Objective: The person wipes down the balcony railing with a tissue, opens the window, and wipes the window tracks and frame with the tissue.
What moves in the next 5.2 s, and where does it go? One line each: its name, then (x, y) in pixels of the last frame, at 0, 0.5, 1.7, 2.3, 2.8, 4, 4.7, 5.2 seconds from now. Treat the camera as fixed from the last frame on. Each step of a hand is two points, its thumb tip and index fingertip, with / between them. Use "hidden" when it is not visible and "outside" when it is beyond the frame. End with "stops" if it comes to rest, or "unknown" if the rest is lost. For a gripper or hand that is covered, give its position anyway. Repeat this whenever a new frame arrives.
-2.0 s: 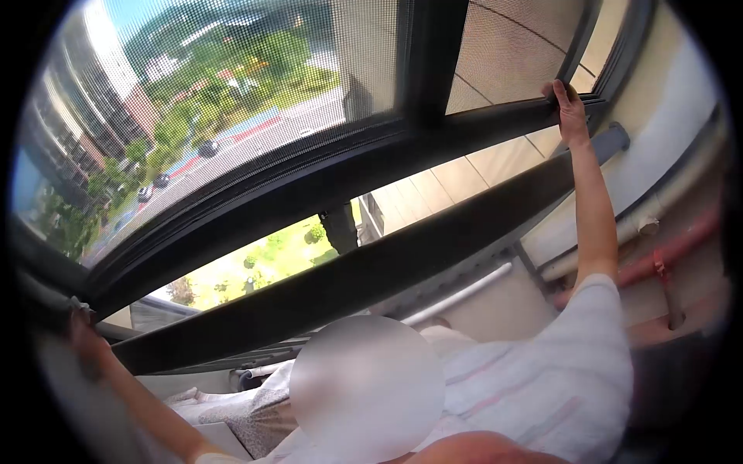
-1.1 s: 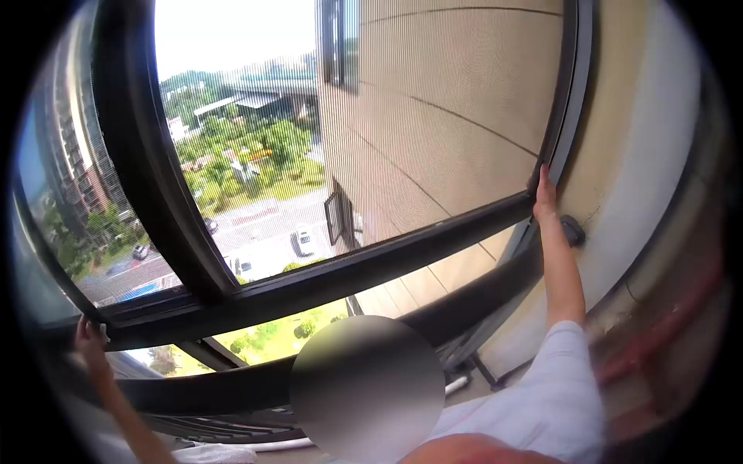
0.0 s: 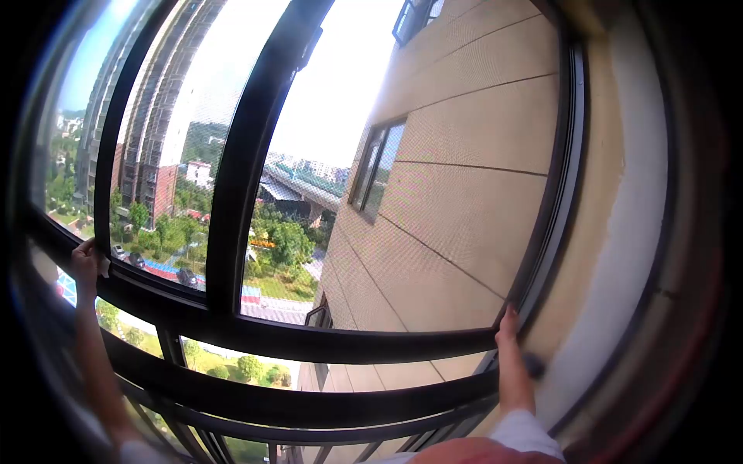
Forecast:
crumpled white tissue: (103, 266) hidden hidden (67, 272) (77, 300) (292, 317) (242, 318) (307, 302)
black-framed sliding mesh window screen: (331, 151) (335, 285) (303, 295) (289, 305) (253, 283) hidden hidden hidden
left hand: (94, 243)/(101, 240) (81, 244)/(84, 235) (90, 239)/(87, 228) (65, 258)/(63, 250) (75, 289)/(73, 275) (265, 342)/(267, 324) (243, 343)/(252, 336) (244, 344)/(252, 337)
right hand: (514, 299)/(504, 314) (501, 293)/(491, 301) (501, 292)/(496, 302) (455, 297)/(447, 295) (321, 308)/(316, 306) (301, 322)/(298, 310) (248, 315)/(244, 315) (308, 302)/(306, 302)

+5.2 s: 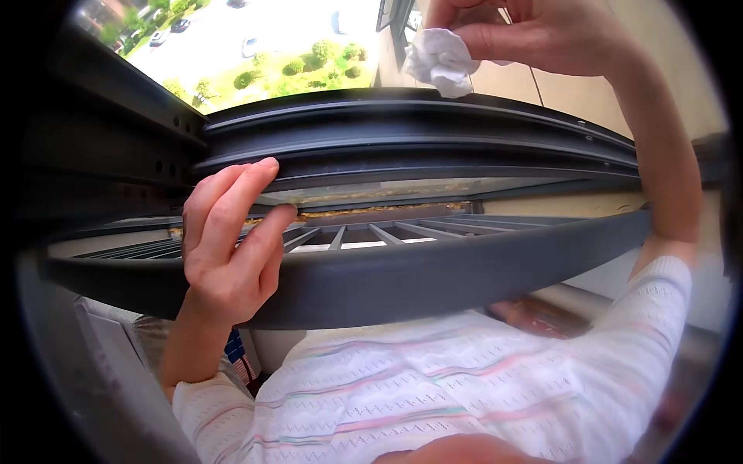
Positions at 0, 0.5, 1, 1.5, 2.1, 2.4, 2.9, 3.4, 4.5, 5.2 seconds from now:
crumpled white tissue: (441, 60) (317, 97) (294, 176) outside (231, 129) (206, 112) (262, 89) (339, 85) (389, 70) (570, 107)
left hand: (264, 227)/(276, 206) (257, 225)/(266, 211) (261, 215)/(262, 204) (306, 237)/(314, 235) (302, 231)/(306, 217) (304, 223)/(315, 213) (297, 222)/(307, 212) (297, 223)/(310, 217) (319, 229)/(329, 225) (351, 208)/(369, 204)
right hand: (446, 62)/(434, 55) (313, 102)/(294, 86) (314, 208)/(259, 136) outside (230, 113)/(215, 108) (222, 104)/(219, 100) (291, 89)/(289, 68) (383, 99)/(379, 86) (440, 114)/(432, 110) (587, 142)/(581, 138)

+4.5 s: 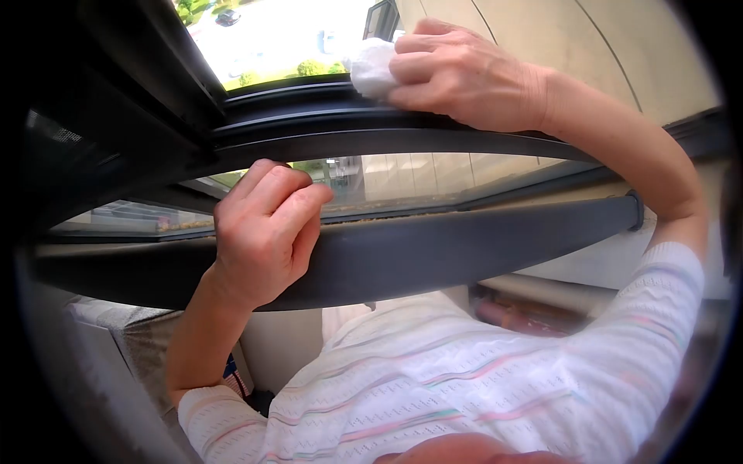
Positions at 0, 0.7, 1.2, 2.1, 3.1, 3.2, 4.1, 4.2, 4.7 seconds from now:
crumpled white tissue: (371, 67) (537, 98) (466, 82) (603, 131) (576, 110) (562, 104) (502, 109) (529, 112) (359, 91)
left hand: (311, 201)/(321, 194) (340, 184)/(356, 179) (324, 183)/(339, 175) (312, 142)/(341, 125) (321, 137)/(343, 122) (321, 137)/(343, 122) (310, 148)/(337, 130) (310, 149)/(335, 134) (300, 138)/(327, 125)
right hand: (415, 102)/(408, 99) (556, 129)/(550, 126) (487, 111)/(474, 108) (603, 133)/(602, 133) (584, 126)/(584, 125) (566, 124)/(564, 121) (511, 104)/(516, 92) (535, 113)/(540, 102) (373, 84)/(374, 71)

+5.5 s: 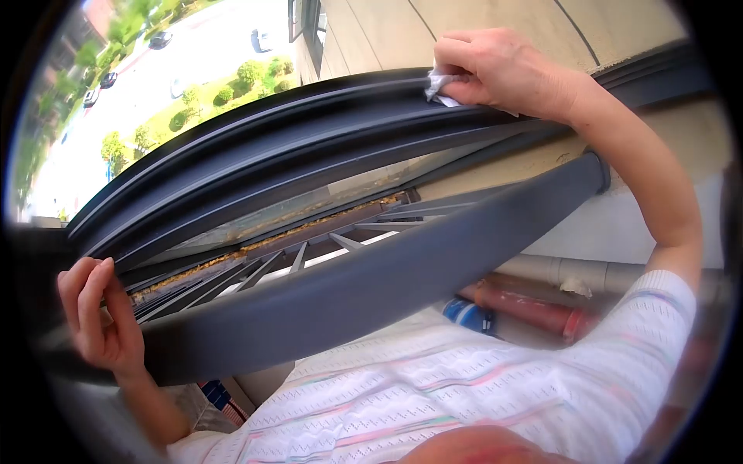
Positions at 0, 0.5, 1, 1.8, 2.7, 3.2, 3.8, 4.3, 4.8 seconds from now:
crumpled white tissue: (439, 88) (494, 75) (534, 69) (538, 79) (528, 78) (497, 118) (485, 111) (582, 105) (577, 104)
left hand: (106, 275)/(105, 259) (103, 280)/(98, 263) (102, 283)/(99, 264) (181, 187)/(202, 163) (503, 78)/(510, 76) (462, 99)/(479, 99) (426, 114)/(467, 107) (576, 89)/(573, 89) (602, 102)/(598, 98)
right hand: (445, 86)/(460, 71) (497, 76)/(492, 66) (546, 92)/(546, 92) (549, 85)/(550, 80) (544, 92)/(546, 82) (515, 136)/(505, 110) (505, 163)/(508, 118) (586, 164)/(590, 158) (584, 165)/(586, 162)

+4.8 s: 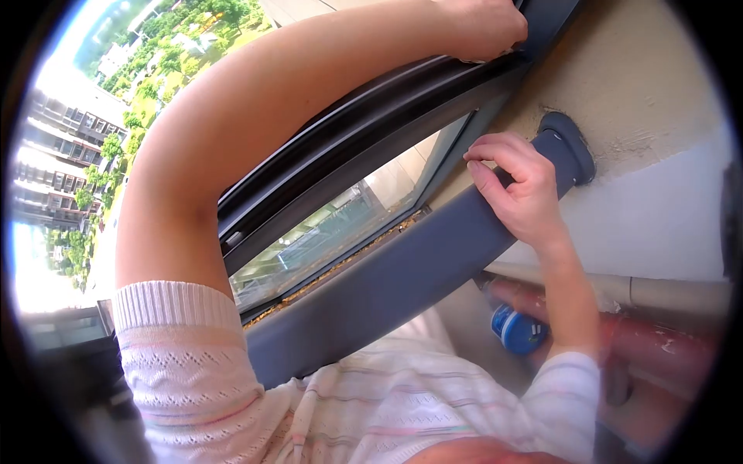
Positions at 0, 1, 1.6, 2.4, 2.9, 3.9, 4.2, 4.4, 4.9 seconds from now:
crumpled white tissue: (375, 102) (373, 107) (365, 118) (263, 187) hidden hidden hidden hidden hidden
left hand: (494, 42)/(490, 40) (343, 120)/(347, 119) (341, 121)/(345, 116) (250, 189)/(249, 186) (452, 58)/(459, 57) (489, 46)/(484, 48) (496, 48)/(488, 47) (492, 43)/(486, 44) (501, 42)/(493, 42)
right hand: (477, 166)/(478, 160) (482, 170)/(481, 165) (479, 168)/(478, 164) (477, 171)/(475, 168) (474, 179)/(474, 174) (479, 180)/(479, 171) (485, 177)/(486, 170) stops

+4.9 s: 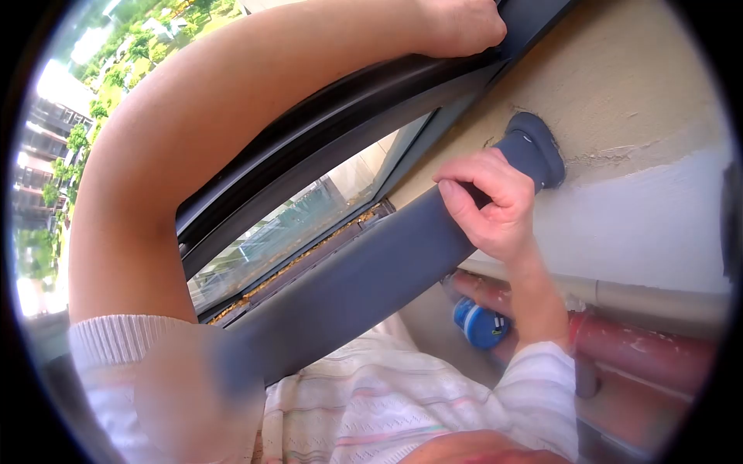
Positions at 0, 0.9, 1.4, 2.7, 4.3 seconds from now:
crumpled white tissue: hidden (182, 209) (160, 247) (99, 268) hidden
left hand: (474, 38)/(465, 38) (164, 225)/(174, 217) (148, 246)/(161, 231) (86, 256)/(85, 254) (154, 236)/(156, 224)
right hand: (448, 183)/(448, 181) (443, 177)/(440, 176) (445, 172)/(441, 172) (454, 169)/(446, 168) (446, 175)/(441, 174)

